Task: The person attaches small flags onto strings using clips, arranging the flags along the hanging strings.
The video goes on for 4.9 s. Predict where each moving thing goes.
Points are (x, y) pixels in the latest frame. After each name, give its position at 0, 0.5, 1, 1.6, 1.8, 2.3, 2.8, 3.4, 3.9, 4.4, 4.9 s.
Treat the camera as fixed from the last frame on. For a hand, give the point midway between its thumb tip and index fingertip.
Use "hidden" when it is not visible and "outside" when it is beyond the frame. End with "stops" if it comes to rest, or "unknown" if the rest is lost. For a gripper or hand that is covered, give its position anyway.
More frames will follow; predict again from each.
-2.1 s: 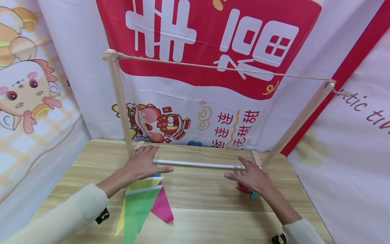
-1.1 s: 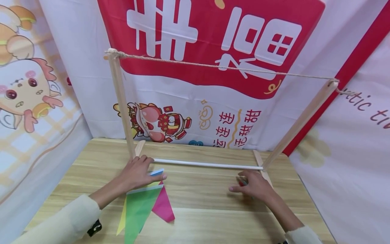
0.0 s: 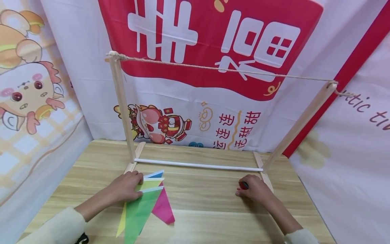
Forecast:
green triangular flag: (139, 209) (139, 209) (138, 208) (137, 206) (137, 204) (138, 198) (143, 183) (148, 173) (152, 165) (156, 154) (157, 143)
red clothespin: (242, 185) (241, 185) (239, 183) (238, 176) (239, 175) (240, 173) (242, 168) (244, 165) (244, 157) (243, 151) (242, 143)
left hand: (141, 189) (139, 189) (138, 189) (139, 184) (140, 185) (147, 180) (151, 168) (153, 158) (152, 151) (152, 142) (151, 130)
right hand: (234, 189) (233, 187) (231, 186) (231, 178) (231, 177) (232, 173) (235, 168) (236, 165) (238, 161) (235, 153) (234, 145)

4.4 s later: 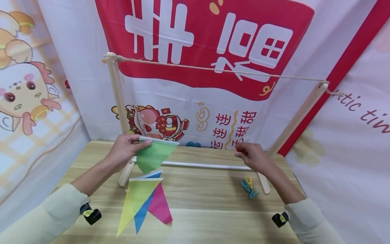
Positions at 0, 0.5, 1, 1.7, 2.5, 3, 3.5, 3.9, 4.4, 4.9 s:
green triangular flag: (153, 153) (154, 142) (156, 131) (158, 119) (158, 107) (157, 99) (156, 93) (153, 89) (151, 90) (149, 86)
red clothespin: (239, 150) (238, 142) (238, 135) (233, 124) (223, 111) (217, 105) (210, 96) (206, 90) (202, 86) (194, 77)
left hand: (149, 142) (149, 129) (149, 117) (150, 103) (149, 91) (146, 83) (144, 77) (141, 72) (141, 71) (139, 66)
right hand: (232, 152) (230, 144) (230, 138) (224, 128) (215, 114) (209, 108) (202, 100) (197, 93) (194, 88) (186, 74)

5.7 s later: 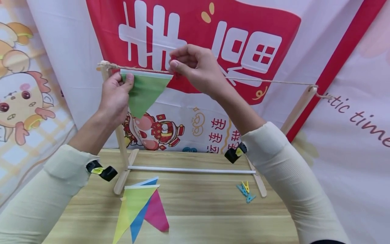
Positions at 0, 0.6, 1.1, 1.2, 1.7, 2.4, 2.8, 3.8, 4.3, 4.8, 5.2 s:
red clothespin: (174, 69) (166, 63) (155, 62) (154, 62) (150, 63) (146, 68) stops
left hand: (133, 71) (133, 71) (133, 71) (133, 71) (133, 71) (133, 70) (133, 70) (136, 77) (140, 84) (142, 91) (142, 97)
right hand: (168, 62) (162, 51) (152, 50) (151, 50) (148, 51) (140, 58) (140, 59) (157, 58) (170, 57) (174, 68) (180, 80)

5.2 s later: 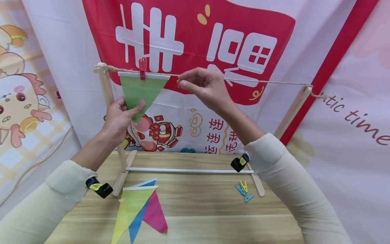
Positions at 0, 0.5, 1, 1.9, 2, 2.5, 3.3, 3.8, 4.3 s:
left hand: (139, 99) (141, 106) (144, 116) (146, 126) (146, 127) (146, 133) (145, 143) (147, 149) (146, 154)
right hand: (177, 81) (187, 98) (197, 111) (209, 128) (211, 130) (213, 136) (221, 149) (222, 155) (224, 160)

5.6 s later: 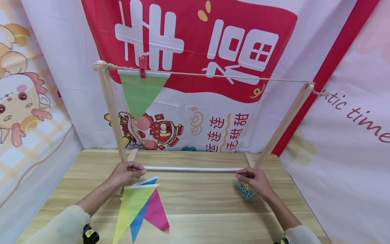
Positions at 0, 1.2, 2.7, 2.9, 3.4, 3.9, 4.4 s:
yellow triangular flag: (133, 204) (133, 204) (133, 200) (135, 198) (135, 197) stops
blue clothespin: (242, 188) (242, 188) (236, 184) (236, 183) (236, 181) stops
left hand: (142, 169) (138, 184) (136, 183) (138, 181) (139, 180) (140, 181) (142, 181)
right hand: (233, 174) (240, 183) (230, 185) (230, 184) (228, 183) (230, 179) (230, 178)

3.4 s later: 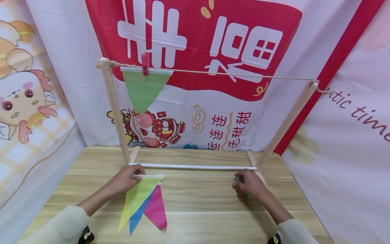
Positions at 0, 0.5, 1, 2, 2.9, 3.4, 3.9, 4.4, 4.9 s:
yellow triangular flag: (138, 195) (138, 194) (140, 193) (145, 184) (151, 170) (162, 156) (165, 149) (169, 144) (170, 137)
blue clothespin: (238, 179) (238, 178) (238, 176) (239, 172) (240, 164) (239, 155) (237, 150) (237, 146) (236, 141)
left hand: (141, 177) (142, 179) (144, 178) (147, 172) (150, 159) (158, 148) (159, 143) (164, 136) (164, 129)
right hand: (230, 181) (231, 177) (232, 176) (233, 173) (234, 165) (233, 157) (231, 152) (231, 147) (230, 143)

